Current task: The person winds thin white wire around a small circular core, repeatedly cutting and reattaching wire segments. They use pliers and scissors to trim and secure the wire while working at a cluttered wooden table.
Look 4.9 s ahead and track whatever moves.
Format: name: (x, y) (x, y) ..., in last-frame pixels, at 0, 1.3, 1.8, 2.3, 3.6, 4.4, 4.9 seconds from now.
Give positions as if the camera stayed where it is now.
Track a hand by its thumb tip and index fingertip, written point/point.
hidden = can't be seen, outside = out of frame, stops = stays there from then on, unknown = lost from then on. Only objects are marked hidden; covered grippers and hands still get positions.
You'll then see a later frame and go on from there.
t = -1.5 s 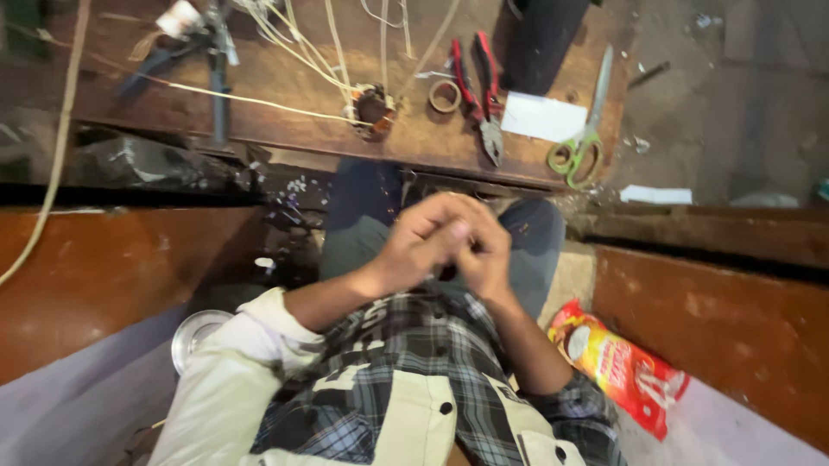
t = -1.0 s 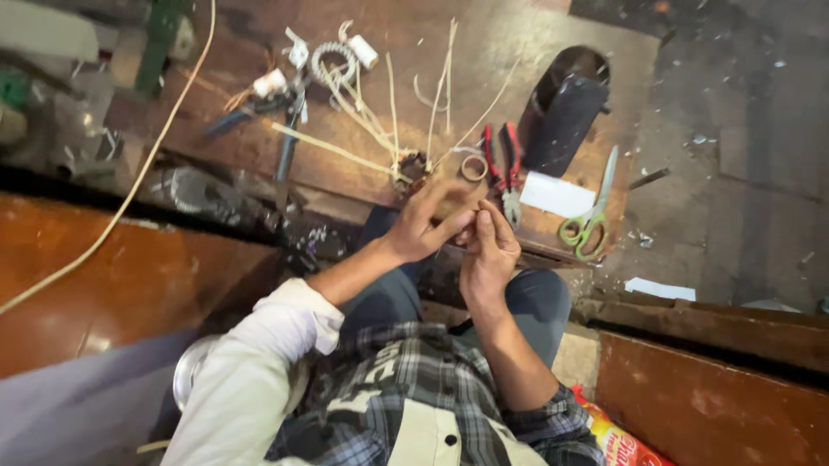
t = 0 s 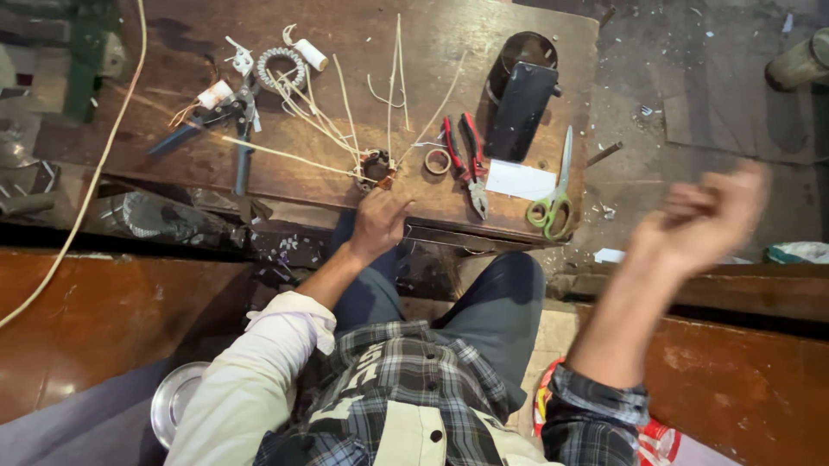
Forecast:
long thin cream wire sleeve: (403, 75) (469, 136) (570, 237) outside outside outside outside
left hand: (409, 207)/(410, 198) (453, 351)/(457, 346) (494, 315)/(487, 268) (560, 339)/(560, 333) (623, 362)/(630, 358) (616, 356)/(619, 345) (593, 335)/(603, 322)
right hand: (743, 184)/(745, 177) (453, 213)/(448, 198) (498, 277)/(495, 271) (724, 371)/(774, 362) (646, 375)/(656, 366) (628, 361)/(634, 356) (607, 340)/(614, 335)

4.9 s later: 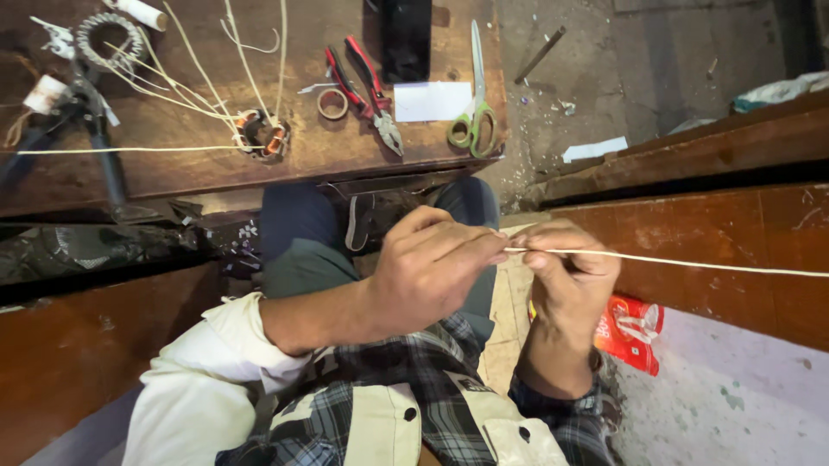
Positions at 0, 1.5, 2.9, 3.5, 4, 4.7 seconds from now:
small circular motor core with copper windings and white leads: (262, 133) (262, 133) (275, 152) (279, 145) (269, 150) (269, 150)
long thin cream wire sleeve: (671, 261) (428, 148) (299, 224) (301, 238) (268, 222) (268, 222)
left hand: (499, 256)/(502, 239) (352, 209)/(348, 197) (496, 343)/(501, 329) (473, 354)/(486, 336) (434, 320)/(438, 283) (394, 222)/(390, 195)
right hand: (533, 254)/(542, 246) (382, 199)/(384, 189) (291, 173)/(284, 163) (298, 160)/(297, 153) (377, 172)/(379, 140) (429, 218)/(424, 207)

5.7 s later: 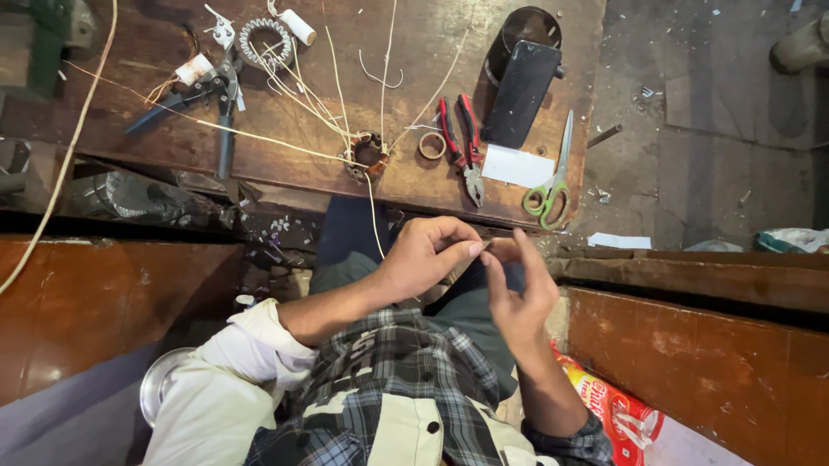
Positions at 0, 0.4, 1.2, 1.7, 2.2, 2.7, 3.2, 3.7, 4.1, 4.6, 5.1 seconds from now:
small circular motor core with copper windings and white leads: (367, 153) (367, 153) (367, 153) (367, 153) (367, 153) (367, 153) (367, 153) (377, 159) (387, 159) (387, 157) (397, 156)
long thin cream wire sleeve: (373, 217) (373, 217) (373, 217) (373, 217) (373, 217) (373, 217) (373, 217) (373, 217) (429, 170) (360, 253) (398, 215)
left hand: (476, 246)/(479, 245) (474, 252)/(476, 246) (472, 256)/(477, 250) (472, 252)/(475, 245) (473, 248)/(476, 243) (484, 257)/(486, 246) (359, 200)/(337, 164) (383, 199)/(383, 152) (403, 177)/(369, 141) (404, 172)/(374, 141) (397, 171)/(376, 136)
right hand: (490, 255)/(510, 232) (490, 260)/(488, 258) (490, 262)/(481, 266) (493, 263)/(493, 259) (493, 262)/(496, 260) (509, 254)/(500, 258) (580, 225)/(591, 222) (403, 218)/(425, 183) (395, 176)/(401, 162) (388, 187)/(388, 179) (403, 176)/(409, 174)

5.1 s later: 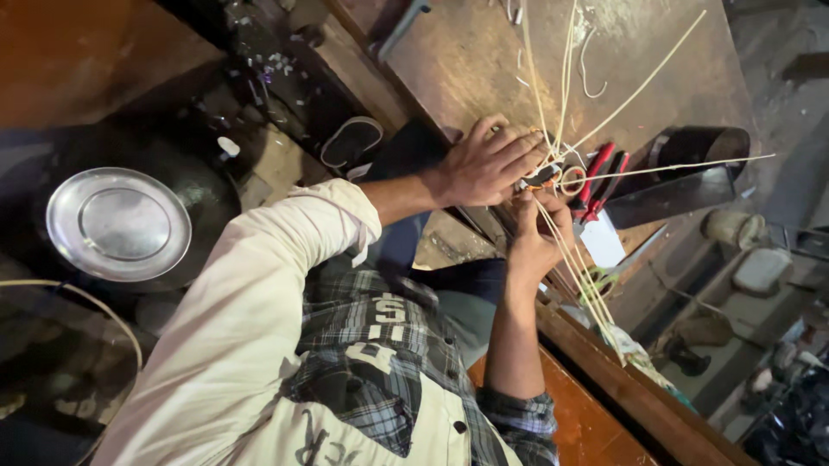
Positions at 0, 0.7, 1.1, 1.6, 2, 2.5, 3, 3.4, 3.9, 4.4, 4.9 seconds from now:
small circular motor core with copper windings and white leads: (541, 175) (540, 163) (542, 160) (538, 169) (536, 169) (535, 169) (519, 154) (531, 142) (530, 144) (544, 155) (544, 155)
long thin cream wire sleeve: (576, 274) (535, 269) (573, 273) (550, 282) (539, 272) (540, 274) (525, 270) (542, 201) (621, 187) (643, 219) (643, 219)
short white tying thread: hidden hidden hidden hidden hidden hidden hidden hidden hidden (455, 192) (461, 234)
left hand: (517, 179)/(545, 145) (525, 169)/(540, 143) (523, 169)/(543, 144) (523, 176)/(539, 148) (518, 174)/(534, 149) (516, 183)/(528, 147) (516, 180)/(517, 132) (503, 177)/(507, 125) (506, 165)/(520, 152) (459, 210)/(463, 198) (451, 240)/(448, 244)
right hand: (530, 195)/(533, 197) (522, 190)/(526, 189) (529, 189)/(529, 188) (522, 193)/(530, 198) (514, 191)/(522, 193) (515, 193)/(526, 181) (510, 197)/(515, 173) (510, 207)/(550, 190) (528, 158)/(528, 174) (448, 202)/(453, 203) (479, 236)/(474, 245)

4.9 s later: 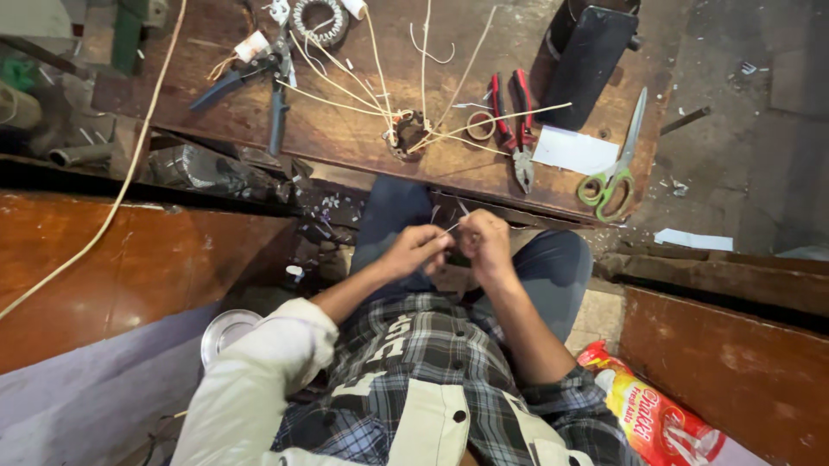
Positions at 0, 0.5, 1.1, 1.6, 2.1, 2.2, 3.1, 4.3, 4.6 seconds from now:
short white tying thread: (453, 227) (438, 224) (415, 195) (434, 173) (429, 185) (421, 181) (425, 161) (431, 150) (429, 151)
left hand: (447, 237)/(453, 242) (399, 252)/(387, 269) (367, 181)/(362, 203) (363, 181)/(366, 202) (417, 187)/(420, 182) (417, 190)/(421, 186) (382, 152)/(385, 153) (411, 146)/(416, 135) (414, 147)/(416, 138)
right hand: (468, 218)/(468, 228) (403, 269)/(398, 240) (431, 207)/(433, 205) (438, 177)/(442, 172) (424, 197)/(448, 162) (423, 197)/(422, 179) (428, 173)/(433, 168) (439, 152)/(441, 151) (440, 151)/(442, 150)

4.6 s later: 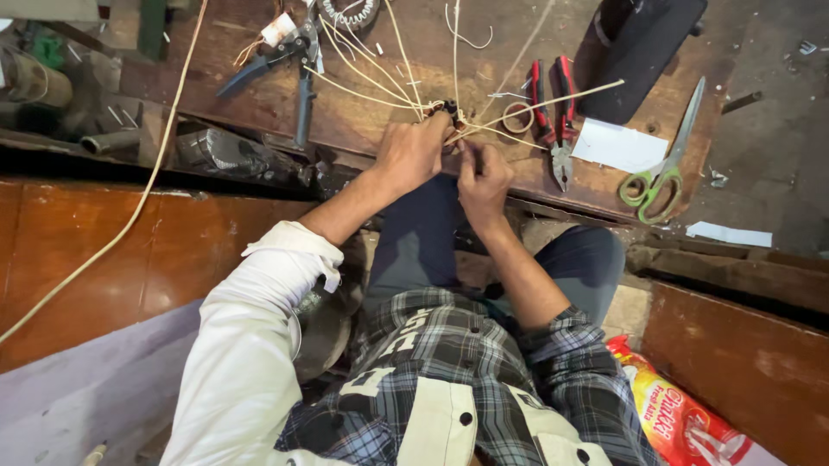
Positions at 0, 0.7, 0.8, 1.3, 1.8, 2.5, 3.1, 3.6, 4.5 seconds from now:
left hand: (439, 138)/(440, 129) (442, 152)/(444, 140) (444, 149)/(447, 138) (416, 130)/(412, 116) (430, 149)/(430, 131) (424, 137)/(423, 121) (446, 124)/(444, 120) (444, 119)/(440, 116) (440, 106)/(435, 103)
right hand: (466, 143)/(468, 142) (451, 175)/(464, 141) (454, 159)/(456, 137) (456, 162)/(461, 158) (458, 159)/(463, 152) (456, 154)/(461, 151) (452, 151)/(457, 143) stops

